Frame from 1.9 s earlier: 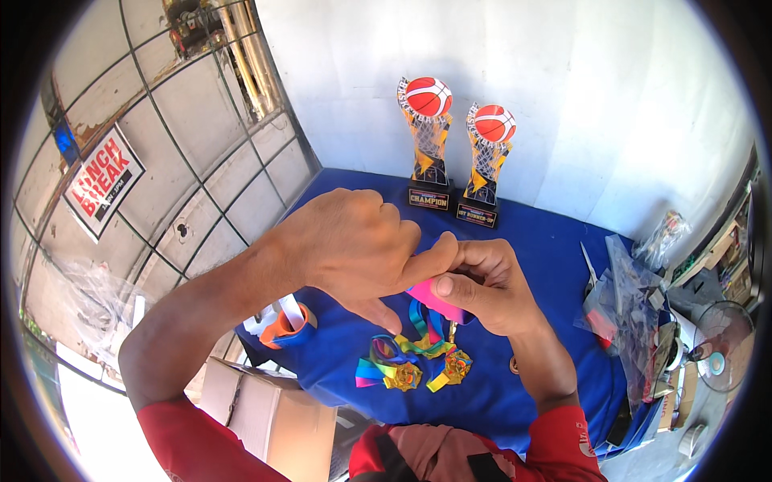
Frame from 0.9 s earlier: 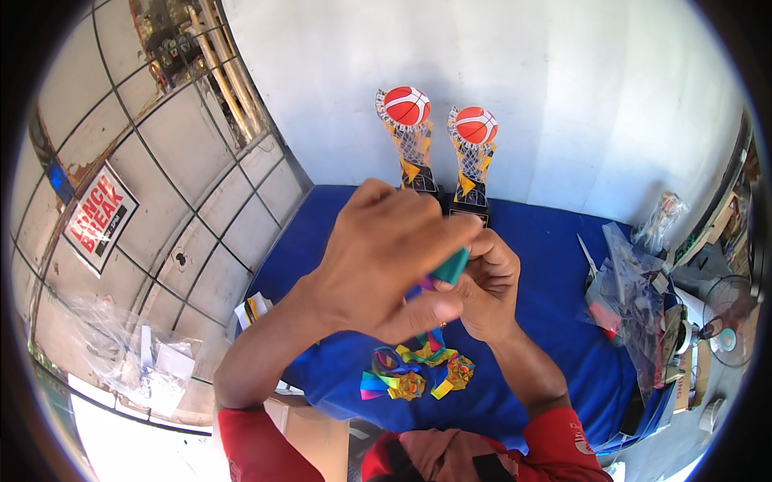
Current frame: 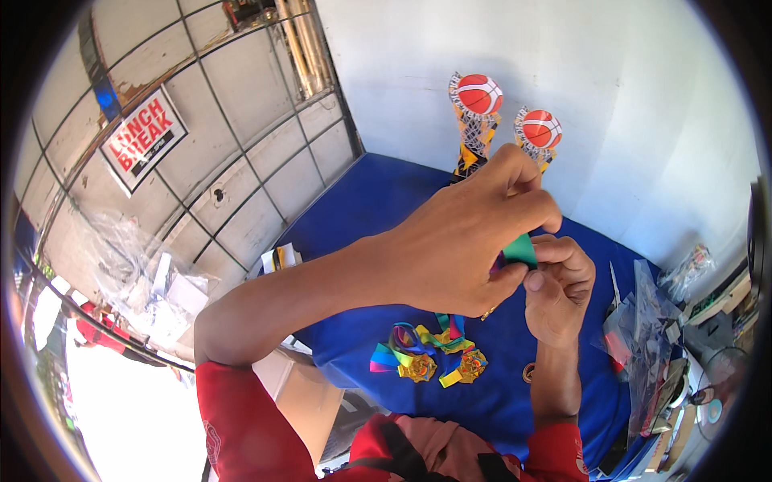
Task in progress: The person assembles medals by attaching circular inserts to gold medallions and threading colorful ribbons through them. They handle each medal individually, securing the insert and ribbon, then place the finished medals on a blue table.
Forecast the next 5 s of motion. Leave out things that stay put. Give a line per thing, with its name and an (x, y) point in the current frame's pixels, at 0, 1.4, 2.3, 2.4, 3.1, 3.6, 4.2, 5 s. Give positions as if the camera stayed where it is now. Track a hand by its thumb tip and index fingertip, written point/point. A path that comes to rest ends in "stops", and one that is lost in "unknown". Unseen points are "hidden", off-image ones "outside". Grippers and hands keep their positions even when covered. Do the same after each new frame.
gold medal with rainbow ribbon: (516, 253) (503, 241) (491, 258) (491, 258) (494, 254) (478, 233) (478, 238) (452, 223)
left hand: (514, 262)/(543, 219) (492, 262)/(479, 232) (476, 247)/(480, 234) (477, 248)/(481, 235) (468, 256)/(491, 248) (470, 246)/(474, 249) (475, 258)/(468, 234) (431, 199)/(461, 198)
right hand: (529, 275)/(533, 255) (523, 243)/(528, 232) (499, 282)/(505, 240) (500, 283)/(505, 246) (499, 237)/(495, 228) (480, 225)/(478, 212) (480, 226)/(474, 220) (461, 225)/(470, 193)

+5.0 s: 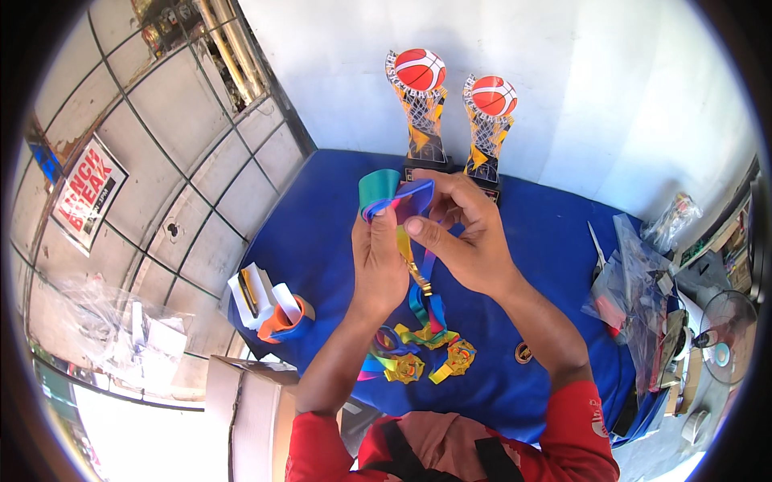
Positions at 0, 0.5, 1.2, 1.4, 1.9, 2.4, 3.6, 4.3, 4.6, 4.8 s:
gold medal with rainbow ribbon: (403, 223) (447, 240) (410, 244) (414, 243) (408, 226) (381, 222) (353, 233) (399, 299) (398, 303) (418, 296)
left hand: (373, 203)/(410, 191) (417, 262)/(405, 262) (377, 276)/(368, 275) (388, 270)/(370, 272) (371, 264)/(352, 270) (302, 231)/(298, 249) (230, 89)/(317, 93) (416, 295)/(375, 266) (395, 316)/(364, 282) (396, 287)/(372, 279)
right hand: (413, 224)/(419, 185) (548, 67)/(532, 65) (576, 163)/(557, 136) (562, 176)/(572, 158) (570, 146)/(618, 171) (558, 238)/(559, 208) (391, 289)/(400, 276) (399, 305)/(406, 275) (409, 303)/(411, 269) (416, 299)/(419, 270)

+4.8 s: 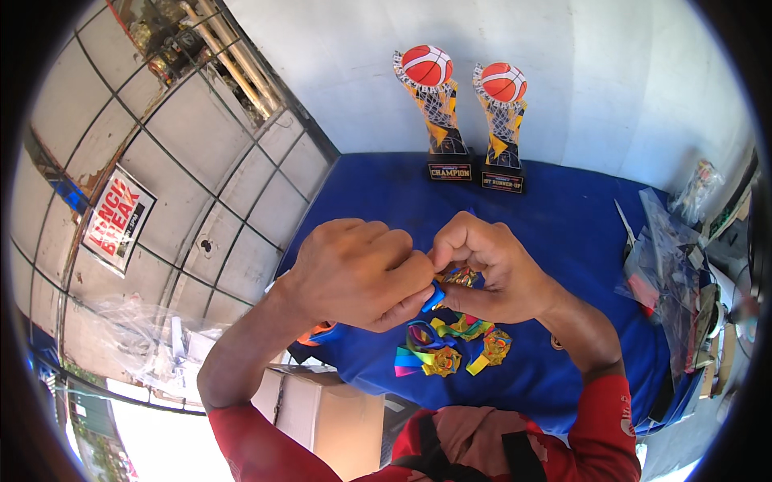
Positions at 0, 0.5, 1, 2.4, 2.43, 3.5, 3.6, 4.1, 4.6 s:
gold medal with rainbow ribbon: (444, 287) (456, 270) (450, 288) (439, 205) (443, 205) (440, 251) (442, 250) (434, 243) (433, 245)
left hand: (422, 280)/(398, 274) (399, 245)/(406, 172) (385, 198)/(430, 236) (429, 216)/(422, 212) (435, 220)/(427, 216) (474, 306)/(465, 293) (455, 290)/(443, 275) (433, 269)/(431, 259) (440, 276)/(434, 262)
right hand: (443, 290)/(443, 261) (462, 270)/(474, 240) (448, 286)/(449, 260) (443, 204)/(433, 193) (446, 206)/(437, 195) (436, 249)/(429, 244) (439, 250)/(433, 245) (437, 240)/(429, 234) (439, 241)/(433, 234)

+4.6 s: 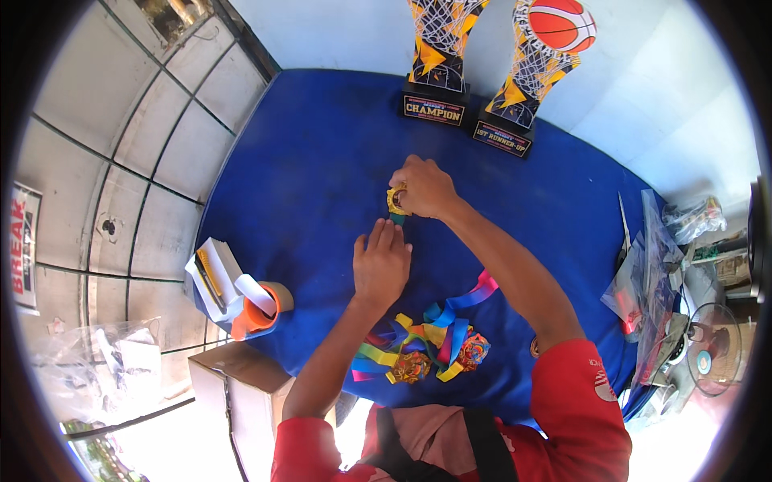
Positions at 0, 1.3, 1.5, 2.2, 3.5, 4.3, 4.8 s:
gold medal with rainbow ribbon: (472, 349) (467, 373) (460, 401) (494, 373) stops
round dark medal insert sticker: (534, 347) (534, 347) (534, 347) (536, 337) (506, 413) (502, 419) (506, 420)
left hand: (404, 246)/(397, 227) (442, 360)/(470, 358) (452, 367)/(471, 364) (498, 361)/(498, 343) (490, 416)/(492, 399) (490, 431)/(494, 421) (493, 432)/(499, 423)
right hand: (404, 197)/(397, 186) (479, 385)/(487, 388) (473, 412)/(477, 418) (545, 340)/(550, 343) (511, 417)/(521, 411) (508, 422)/(515, 417) (506, 426)/(521, 418)

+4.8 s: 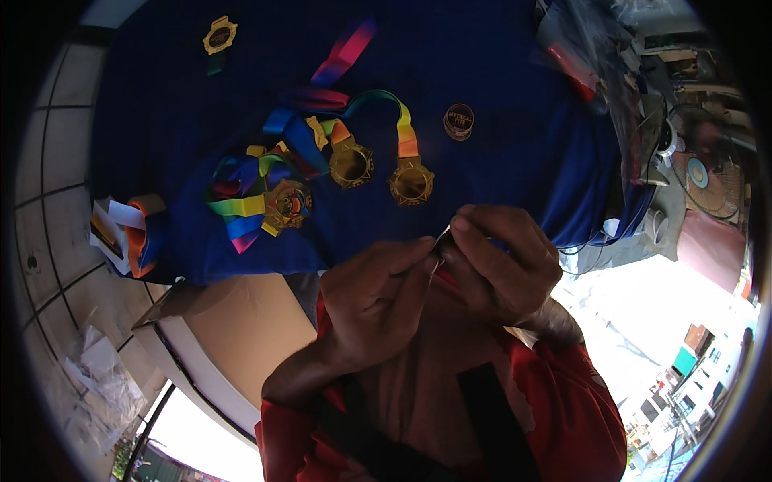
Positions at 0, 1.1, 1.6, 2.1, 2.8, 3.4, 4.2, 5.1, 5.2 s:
round dark medal insert sticker: (443, 237) (418, 236) (420, 260) (423, 243) (425, 225) (434, 242) (416, 192) stops
left hand: (427, 261)/(426, 241) (404, 264)/(405, 243) (397, 266)/(400, 240) (414, 260)/(414, 246) (411, 236)/(410, 227) (418, 256)/(418, 238) (402, 196)/(398, 202) (398, 192)/(389, 201) (399, 191)/(389, 200)
right hand: (444, 246)/(454, 221) (425, 244)/(434, 231) (414, 258)/(442, 268) (435, 250)/(453, 224) (440, 238)/(449, 208) (441, 257)/(448, 243) (429, 203)/(427, 193) (426, 199)/(423, 188) (425, 199)/(422, 189)

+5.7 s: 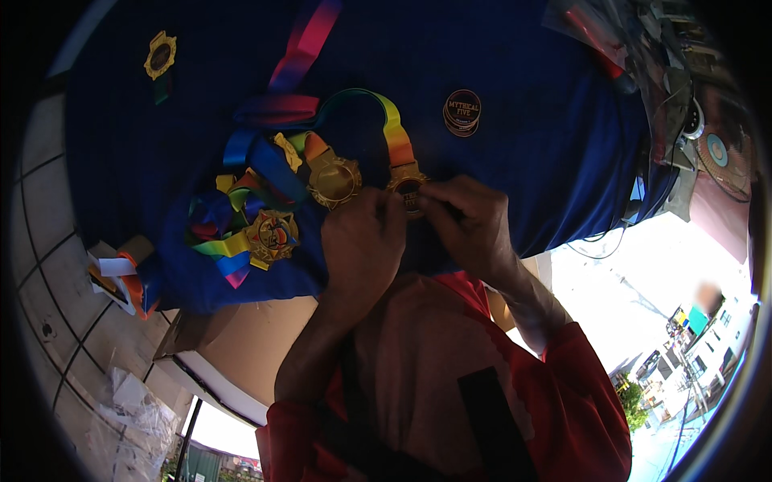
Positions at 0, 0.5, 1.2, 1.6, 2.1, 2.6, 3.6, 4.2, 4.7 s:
right hand: (428, 200)/(423, 189) (426, 200)/(422, 189) (427, 200)/(422, 188) (428, 200)/(422, 187) (426, 198)/(421, 185) (430, 197)/(424, 183) (426, 194)/(416, 187) (424, 185)/(413, 175) (424, 192)/(414, 185)

